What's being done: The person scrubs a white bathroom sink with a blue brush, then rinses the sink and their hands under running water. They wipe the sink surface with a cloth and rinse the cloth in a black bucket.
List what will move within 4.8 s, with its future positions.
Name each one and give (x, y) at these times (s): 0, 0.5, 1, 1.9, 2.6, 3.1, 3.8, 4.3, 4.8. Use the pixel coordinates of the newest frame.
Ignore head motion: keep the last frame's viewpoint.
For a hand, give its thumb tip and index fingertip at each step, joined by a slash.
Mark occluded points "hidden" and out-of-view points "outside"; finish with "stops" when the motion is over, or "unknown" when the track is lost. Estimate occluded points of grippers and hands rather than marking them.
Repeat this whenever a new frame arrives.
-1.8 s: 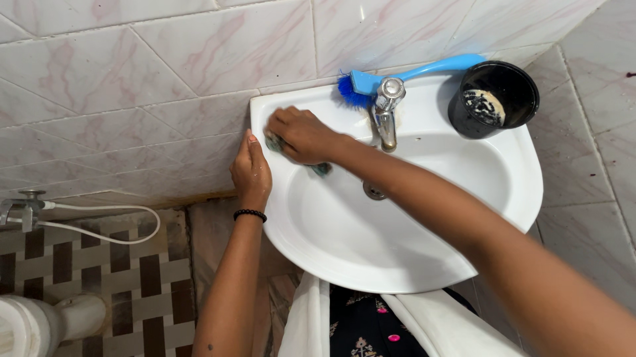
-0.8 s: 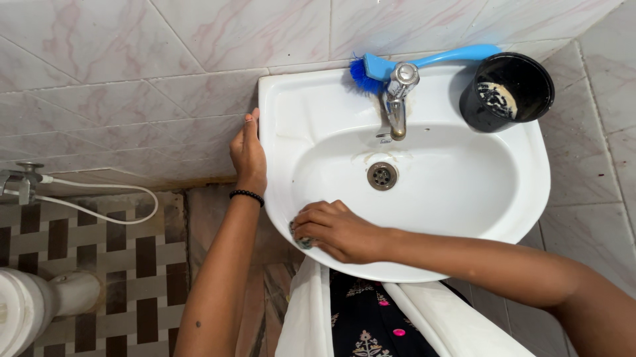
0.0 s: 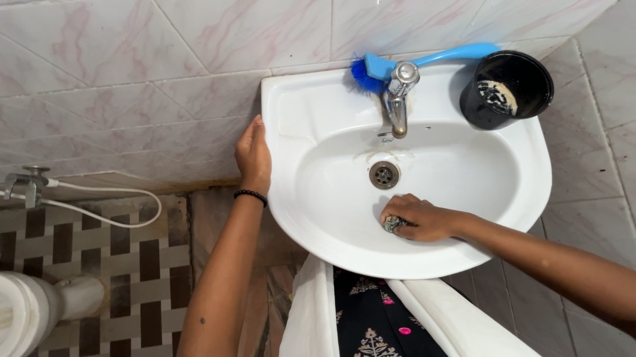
green and grey patterned cloth: (395, 222) (309, 155) (295, 133) (303, 141) (289, 141) (336, 170) (326, 204) (368, 158) (358, 172)
left hand: (260, 122)/(262, 118) (258, 115)/(263, 116) (267, 114)/(264, 114) (270, 114)/(260, 116) (275, 115)/(263, 114) stops
right hand: (395, 237)/(377, 227) (324, 157)/(308, 149) (302, 144)/(280, 117) (317, 146)/(297, 128) (293, 154)/(283, 133) (332, 172)/(333, 159) (327, 216)/(320, 195) (368, 151)/(384, 143) (360, 183)/(347, 167)

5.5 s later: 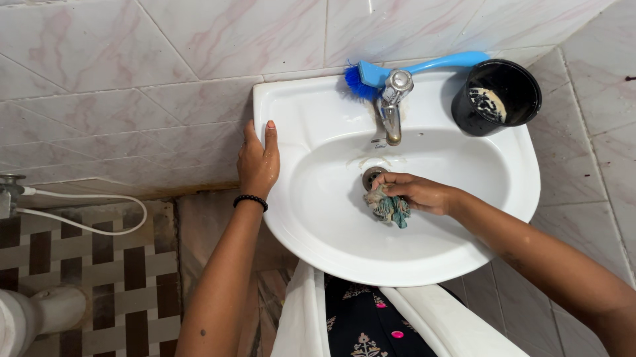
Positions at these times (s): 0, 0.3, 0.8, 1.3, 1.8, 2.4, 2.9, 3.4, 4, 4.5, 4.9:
green and grey patterned cloth: (389, 206) (355, 216) (435, 212) (351, 242) (321, 222) (460, 209) (469, 197) (401, 236) (327, 152) (406, 152) (373, 227)
left hand: (272, 123)/(256, 124) (272, 124)/(256, 122) (269, 124)/(253, 123) (268, 134)/(251, 119) (270, 134)/(249, 119) (268, 134)/(249, 119) (268, 136)/(249, 120) (267, 136)/(250, 119) stops
right hand: (385, 192)/(374, 191) (350, 229)/(336, 206) (432, 236)/(418, 227) (356, 272)/(333, 249) (302, 247)/(317, 224) (456, 222)/(449, 213) (464, 221)/(454, 212) (413, 249)/(388, 245) (347, 164)/(322, 164) (406, 176)/(396, 150) (378, 239)/(354, 229)

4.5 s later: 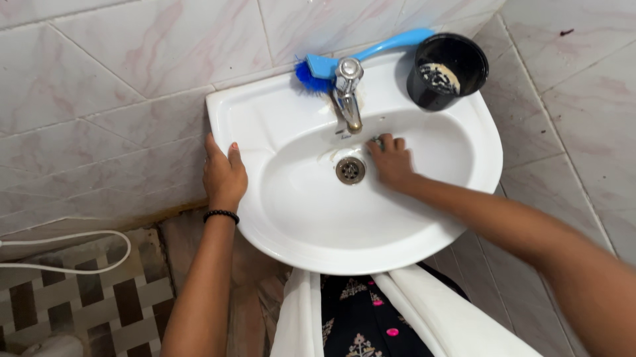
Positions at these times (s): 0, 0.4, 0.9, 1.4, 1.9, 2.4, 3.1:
green and grey patterned cloth: (379, 144) (354, 222) (306, 220) (427, 165) (319, 228) (311, 213) (279, 190)
right hand: (382, 167)/(369, 143) (361, 233)/(336, 228) (318, 231)/(298, 212) (433, 175)/(413, 168) (326, 236)/(305, 227) (319, 225)/(304, 208) (283, 202)/(275, 181)

